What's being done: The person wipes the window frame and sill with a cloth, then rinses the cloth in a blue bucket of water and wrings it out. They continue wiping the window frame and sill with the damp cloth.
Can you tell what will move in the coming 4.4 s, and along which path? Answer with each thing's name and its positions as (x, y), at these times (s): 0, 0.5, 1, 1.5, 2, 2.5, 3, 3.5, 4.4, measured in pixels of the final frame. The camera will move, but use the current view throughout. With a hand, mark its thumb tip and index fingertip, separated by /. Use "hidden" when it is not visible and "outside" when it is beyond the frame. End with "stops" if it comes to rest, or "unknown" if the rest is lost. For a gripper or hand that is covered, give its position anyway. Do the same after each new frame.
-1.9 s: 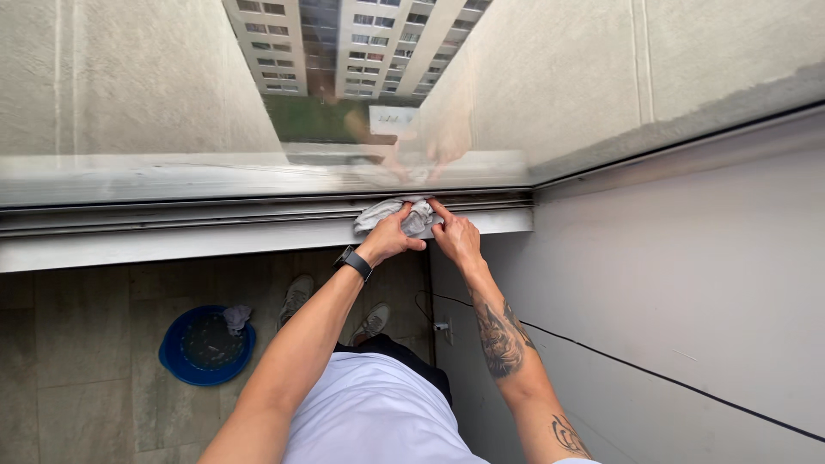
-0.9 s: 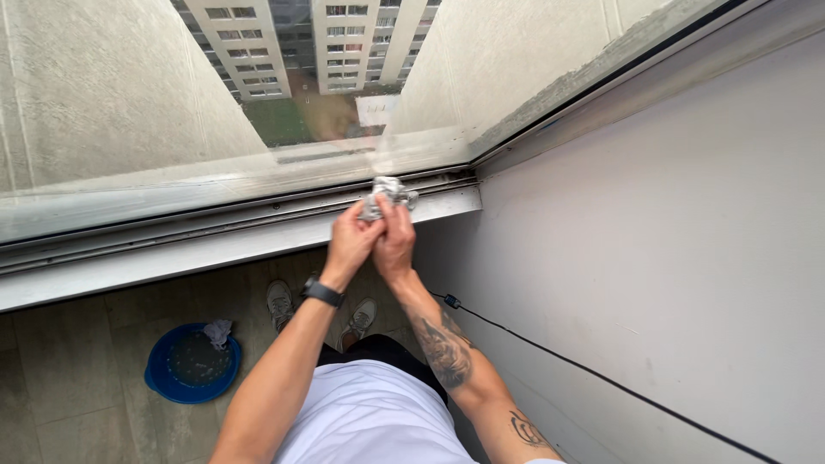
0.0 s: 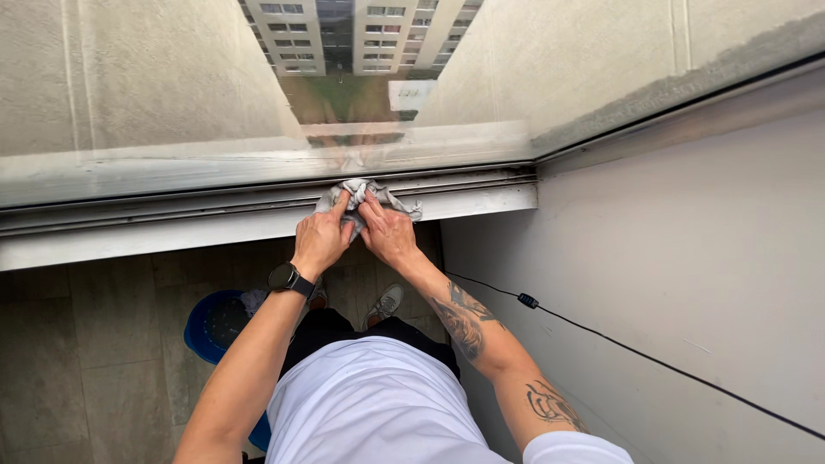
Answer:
white-grey cleaning cloth: (362, 201) (513, 178) (508, 185) (483, 189) (506, 182) (510, 180) (503, 180) (451, 190) (187, 226)
left hand: (350, 225)/(348, 192) (515, 209)/(515, 173) (484, 214)/(490, 178) (442, 203)/(445, 197) (470, 195)/(469, 195) (487, 193)/(486, 193) (472, 191)/(473, 193) (423, 196)/(422, 195) (143, 257)/(141, 250)
right hand: (367, 227)/(363, 214) (513, 207)/(514, 191) (507, 208)/(512, 199) (484, 202)/(496, 178) (496, 187)/(490, 202) (500, 202)/(502, 205) (512, 199)/(518, 182) (455, 210)/(455, 184) (214, 239)/(197, 210)

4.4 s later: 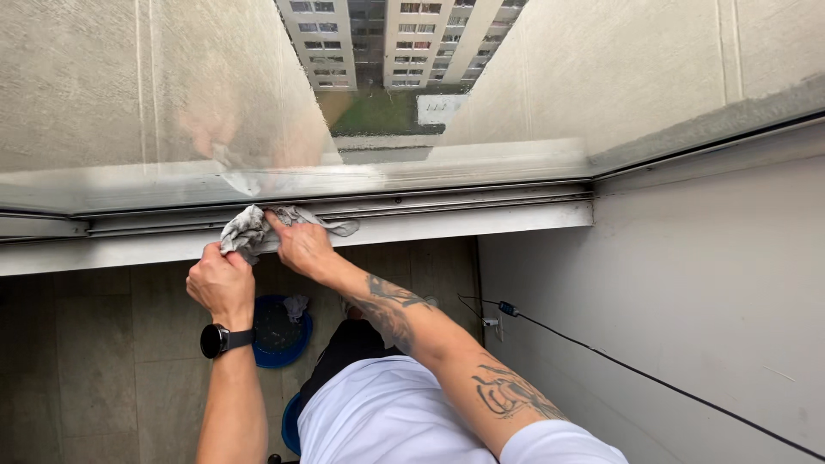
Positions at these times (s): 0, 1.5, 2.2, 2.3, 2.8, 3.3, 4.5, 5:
white-grey cleaning cloth: (263, 229) (419, 220) (413, 217) (410, 215) (404, 217) (408, 220) (410, 217) (399, 221)
left hand: (225, 256)/(223, 250) (404, 221)/(405, 208) (370, 232)/(371, 212) (370, 232)/(372, 212) (365, 225)/(370, 204) (372, 224)/(377, 213) (382, 221)/(386, 211) (368, 223)/(373, 215)
right hand: (285, 243)/(270, 215) (408, 242)/(419, 206) (411, 222)/(398, 210) (406, 222)/(394, 211) (406, 216)/(393, 207) (396, 219)/(391, 213) (406, 214)/(401, 212) (395, 226)/(393, 210)

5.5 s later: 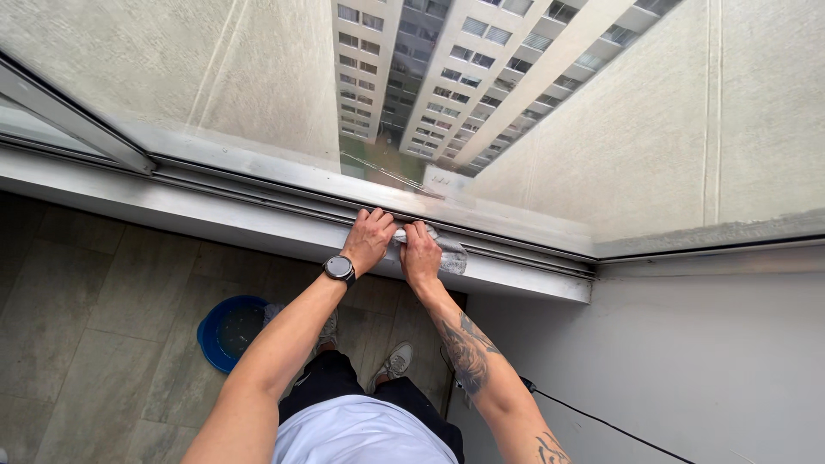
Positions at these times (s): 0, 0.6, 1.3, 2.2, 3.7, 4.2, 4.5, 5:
white-grey cleaning cloth: (432, 249) (290, 213) (224, 203) (416, 249) hidden (544, 285) (462, 264) (306, 230)
left hand: (387, 233)/(391, 234) (221, 196)/(232, 191) (166, 191)/(174, 189) (405, 242)/(408, 245) (582, 281)/(582, 277) (499, 266)/(499, 265) (411, 244)/(412, 243) (245, 204)/(247, 204)
right hand: (406, 244)/(403, 229) (251, 206)/(247, 195) (189, 187)/(186, 188) (419, 254)/(416, 241) (587, 291)/(596, 282) (509, 275)/(509, 261) (421, 253)/(418, 240) (262, 215)/(255, 207)

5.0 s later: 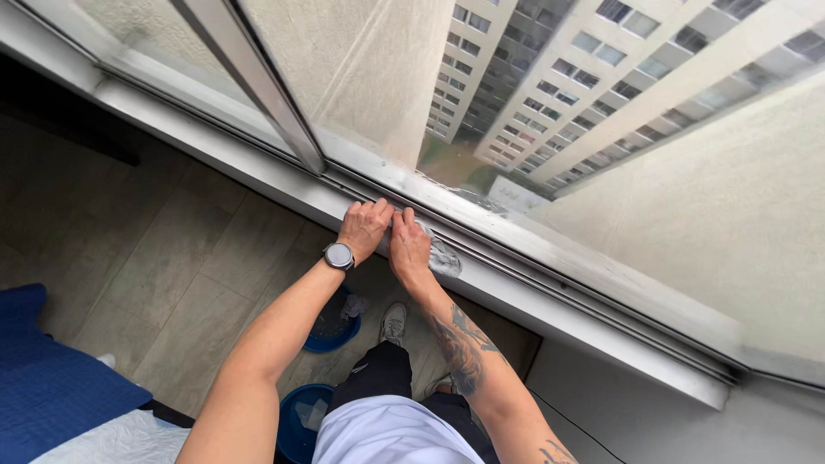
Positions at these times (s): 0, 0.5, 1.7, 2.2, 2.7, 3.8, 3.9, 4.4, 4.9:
white-grey cleaning cloth: (434, 254) (379, 223) (669, 366) (724, 387) (729, 395) (720, 443) (717, 442) (716, 448) (720, 443)
left hand: (385, 216)/(387, 217) (321, 189)/(326, 190) (639, 353)/(641, 355) (706, 386)/(707, 386) (710, 389)/(717, 388) (717, 402)/(726, 382) (712, 397)/(719, 383) (704, 389)/(699, 381) (700, 385)/(694, 382)
right hand: (399, 231)/(394, 222) (337, 197)/(333, 190) (670, 376)/(670, 361) (710, 405)/(727, 389) (716, 410)/(729, 400) (719, 459)/(734, 449) (717, 459)/(731, 449) (715, 463)/(732, 454) (733, 454)/(745, 446)

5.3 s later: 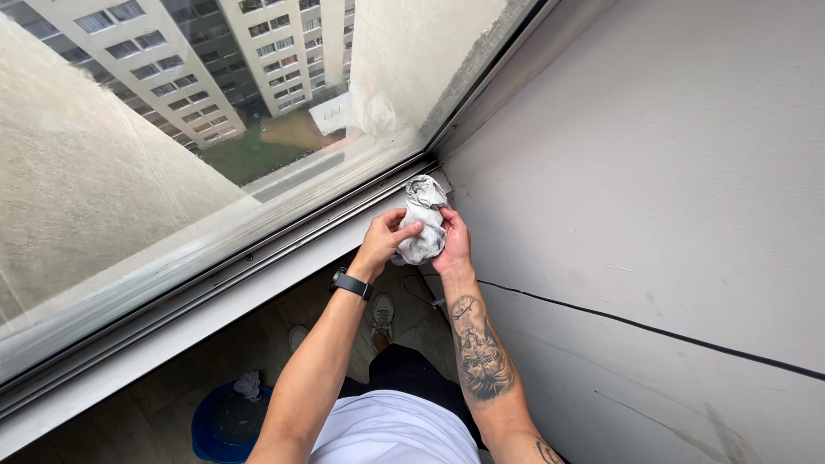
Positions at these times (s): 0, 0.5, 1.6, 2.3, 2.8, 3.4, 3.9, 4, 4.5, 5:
white-grey cleaning cloth: (423, 219) (418, 232) (385, 216) (388, 220) (384, 216) (389, 220) (392, 213) (395, 211) (398, 210) (391, 209)
left hand: (432, 226)/(423, 212) (389, 241)/(389, 217) (353, 224)/(356, 221) (365, 219)/(369, 208) (372, 212)/(367, 210) (382, 214)/(377, 206) (378, 209)/(381, 199) (381, 207)/(383, 199) (383, 208)/(387, 198) (381, 216)/(385, 192)
right hand: (442, 209)/(439, 197) (440, 217)/(438, 219) (401, 184)/(395, 182) (388, 197)/(393, 192) (387, 191)/(387, 188) (388, 199)/(382, 196) (394, 183)/(400, 182) (398, 179)/(405, 180) (405, 195)/(400, 186) (397, 194)/(393, 188)

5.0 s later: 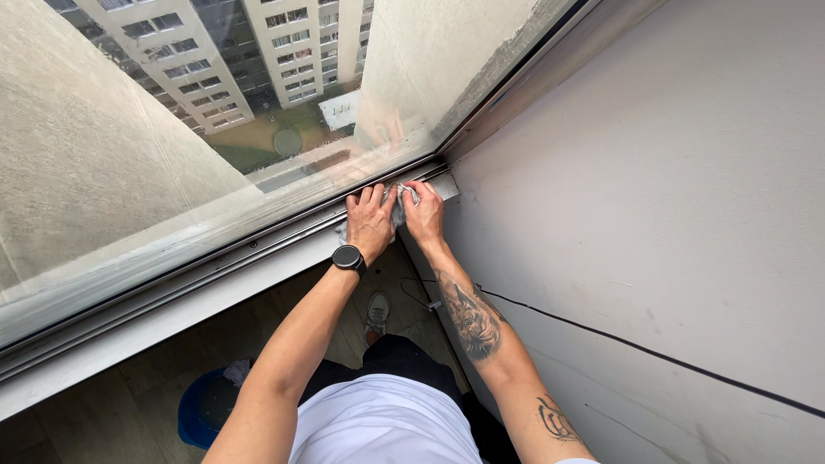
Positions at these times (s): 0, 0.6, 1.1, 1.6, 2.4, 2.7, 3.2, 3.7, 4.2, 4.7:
white-grey cleaning cloth: (398, 206) (417, 190) (449, 181) (422, 200) (409, 201) (420, 195) (439, 181) (409, 191) (413, 196) (423, 188)
left hand: (389, 212)/(395, 189) (412, 194)/(411, 192) (444, 181)/(441, 180) (409, 197)/(409, 193) (396, 204)/(399, 198) (410, 196)/(412, 191) (423, 181)/(425, 173) (394, 219)/(393, 189) (419, 230)/(400, 195) (453, 195)/(446, 173)
right hand: (406, 191)/(403, 185) (416, 187)/(415, 180) (449, 183)/(449, 175) (430, 188)/(431, 178) (412, 196)/(414, 184) (425, 186)/(427, 178) (448, 184)/(452, 166) (402, 196)/(413, 172) (418, 185)/(416, 173) (450, 170)/(460, 163)

